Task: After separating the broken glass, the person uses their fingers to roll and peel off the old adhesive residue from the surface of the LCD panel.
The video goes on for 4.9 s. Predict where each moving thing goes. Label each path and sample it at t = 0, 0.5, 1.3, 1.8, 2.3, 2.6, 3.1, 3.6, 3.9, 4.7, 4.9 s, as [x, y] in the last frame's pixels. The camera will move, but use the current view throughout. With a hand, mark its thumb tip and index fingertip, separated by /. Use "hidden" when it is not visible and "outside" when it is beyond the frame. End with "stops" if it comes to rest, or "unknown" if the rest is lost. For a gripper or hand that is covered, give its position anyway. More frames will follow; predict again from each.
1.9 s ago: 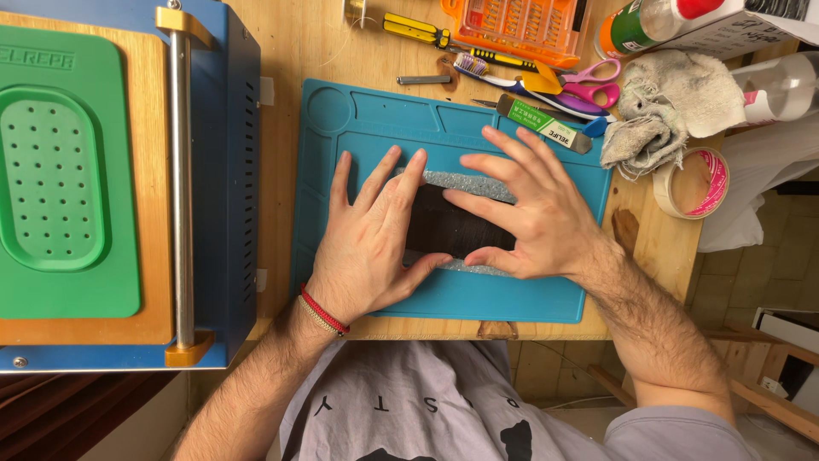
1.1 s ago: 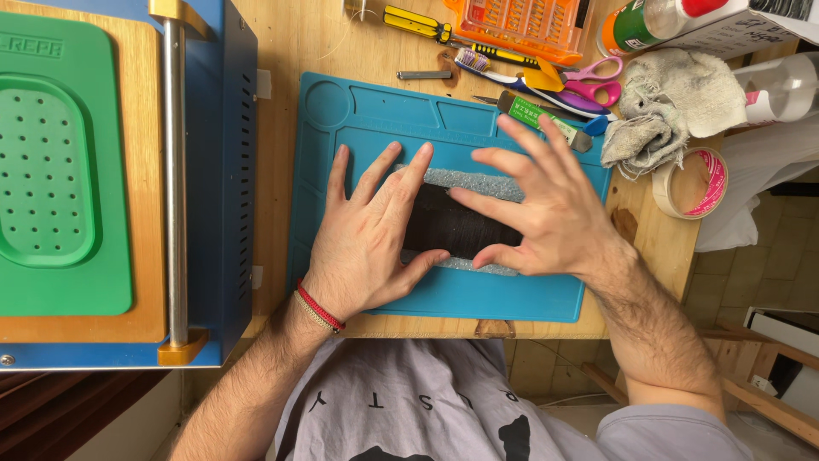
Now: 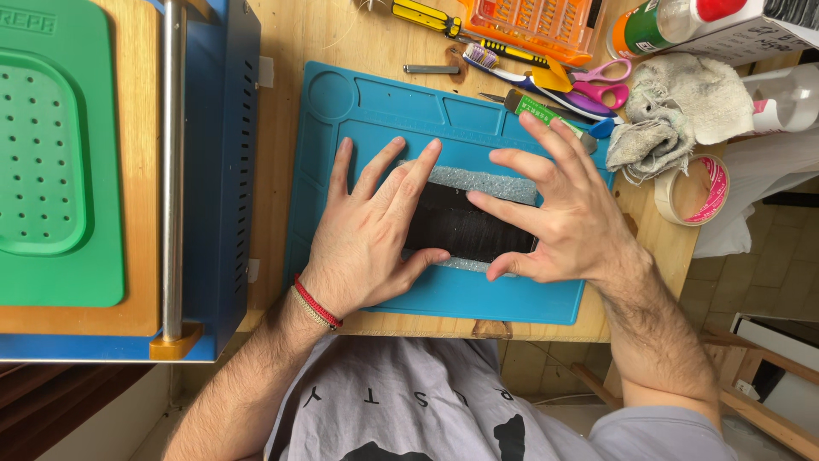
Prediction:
bubble wrap sheet: [466, 179] [466, 179] [466, 179] [466, 179] [473, 187] [473, 188] [476, 192] [471, 185] stops
left hand: [457, 256]/[434, 149] [460, 257]/[434, 149] [460, 257]/[434, 147] [455, 283]/[439, 161] [460, 285]/[438, 162] [459, 275]/[445, 163] [465, 286]/[449, 181] [456, 260]/[451, 192] stops
right hand: [482, 282]/[465, 199] [483, 285]/[464, 195] [492, 285]/[475, 202] [488, 270]/[489, 188] [481, 281]/[492, 185] [489, 274]/[494, 178] [510, 259]/[524, 163] [485, 278]/[473, 194] [486, 277]/[474, 196] [506, 273]/[493, 205] [519, 274]/[500, 208]

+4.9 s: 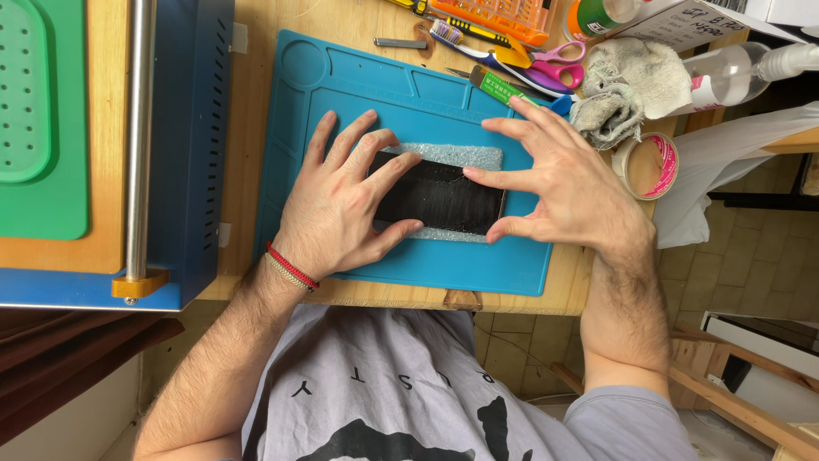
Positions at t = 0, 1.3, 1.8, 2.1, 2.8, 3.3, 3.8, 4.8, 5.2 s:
left hand: [422, 224]/[417, 156] [437, 224]/[403, 159] stops
right hand: [485, 241]/[465, 176] [450, 236]/[464, 144] [451, 236]/[459, 160] [451, 228]/[457, 169] [446, 231]/[457, 167] [448, 230]/[458, 159] [448, 231]/[462, 172] [448, 230]/[462, 165] [450, 231]/[457, 161]

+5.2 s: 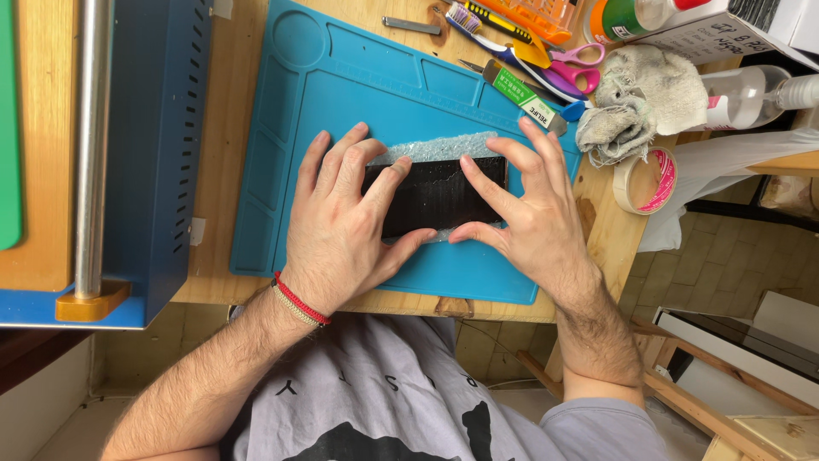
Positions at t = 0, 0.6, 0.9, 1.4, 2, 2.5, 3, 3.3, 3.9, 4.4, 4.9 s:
small adhesive residue clump: hidden [467, 170] [473, 175] [474, 174] [473, 176] [474, 175] [473, 171] [474, 175] [474, 185] stops
right hand: [447, 236]/[463, 163] [442, 233]/[470, 172] [441, 230]/[472, 179] [444, 231]/[472, 157] [445, 231]/[479, 174] [443, 228]/[480, 167] [444, 228]/[474, 174] [446, 229]/[472, 171] [446, 228]/[476, 150] [445, 228]/[467, 176] [445, 227]/[461, 164]

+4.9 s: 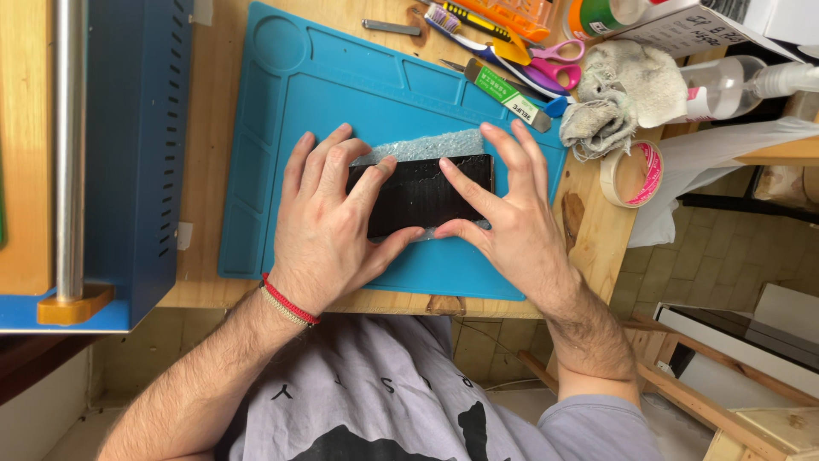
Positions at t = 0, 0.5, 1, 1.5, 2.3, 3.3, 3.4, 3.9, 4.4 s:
black LCD panel: [421, 195] [419, 195] [419, 194] [417, 197] [414, 201] [407, 203] stops
bubble wrap sheet: [418, 147] [418, 147] [418, 147] [418, 147] [428, 155] [426, 162] stops
small adhesive residue clump: [456, 183] [456, 183] [456, 183] [456, 183] [456, 183] [448, 205] [454, 199] [442, 204] [441, 199]
left hand: [427, 227]/[390, 163] [426, 228]/[390, 163] [427, 229]/[390, 164] [427, 229]/[388, 165] [413, 235]/[396, 159] [401, 248]/[399, 162] stops
right hand: [433, 226]/[445, 163] [434, 226]/[440, 180] [433, 226]/[432, 178] [432, 225]/[435, 186] [465, 201]/[470, 187] [454, 196]/[464, 197] [465, 190]/[472, 190] [454, 201]/[452, 200] [453, 189]/[459, 194]

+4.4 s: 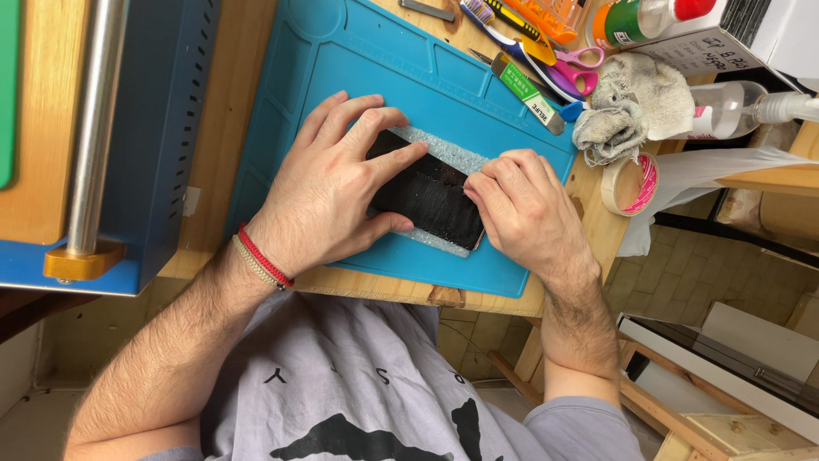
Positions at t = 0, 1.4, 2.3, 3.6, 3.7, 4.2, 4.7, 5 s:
small adhesive residue clump: [465, 187] [468, 172] [463, 178] [486, 163] [470, 174] [492, 184] hidden hidden
left hand: [408, 236]/[422, 147] [401, 234]/[418, 150] [385, 230]/[419, 148] stops
right hand: [471, 179]/[477, 185] [478, 159]/[478, 167] [473, 173]/[475, 172] [489, 154]/[491, 157] [476, 167]/[477, 170] [488, 188]/[501, 169] [502, 135]/[514, 134] [545, 114]/[521, 98]

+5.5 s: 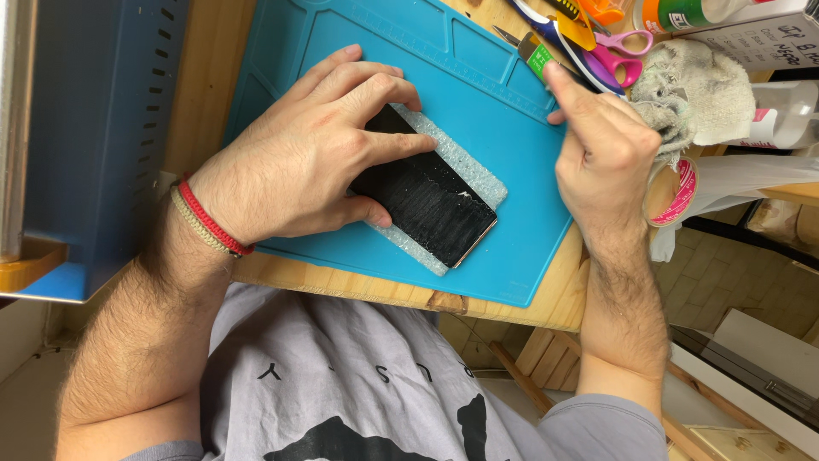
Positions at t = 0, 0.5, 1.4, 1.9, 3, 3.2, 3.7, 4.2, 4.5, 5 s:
black LCD panel: [416, 186] [416, 187] [413, 188] [413, 187] [415, 185] [417, 186] [431, 194] [424, 183] [414, 177] [420, 181]
bubble wrap sheet: [453, 151] [453, 151] [453, 151] [453, 151] [453, 151] [453, 151] [453, 151] [441, 141] stops
left hand: [382, 234]/[429, 143] [384, 235]/[429, 144] [381, 235]/[430, 144] [383, 234]/[430, 145] [380, 234]/[429, 144] [378, 240]/[428, 138] [449, 293]/[439, 144] [477, 270]/[465, 155] [452, 258]/[462, 154] [462, 275]/[442, 186]
right hand: [577, 104]/[552, 75] [561, 112]/[550, 74] [472, 185]/[473, 191] [486, 167]/[479, 183] [481, 161]/[482, 173] [473, 168]/[474, 178] [473, 171]/[476, 179] [473, 171]/[478, 178] [474, 170]/[478, 180] [484, 165]/[487, 180]

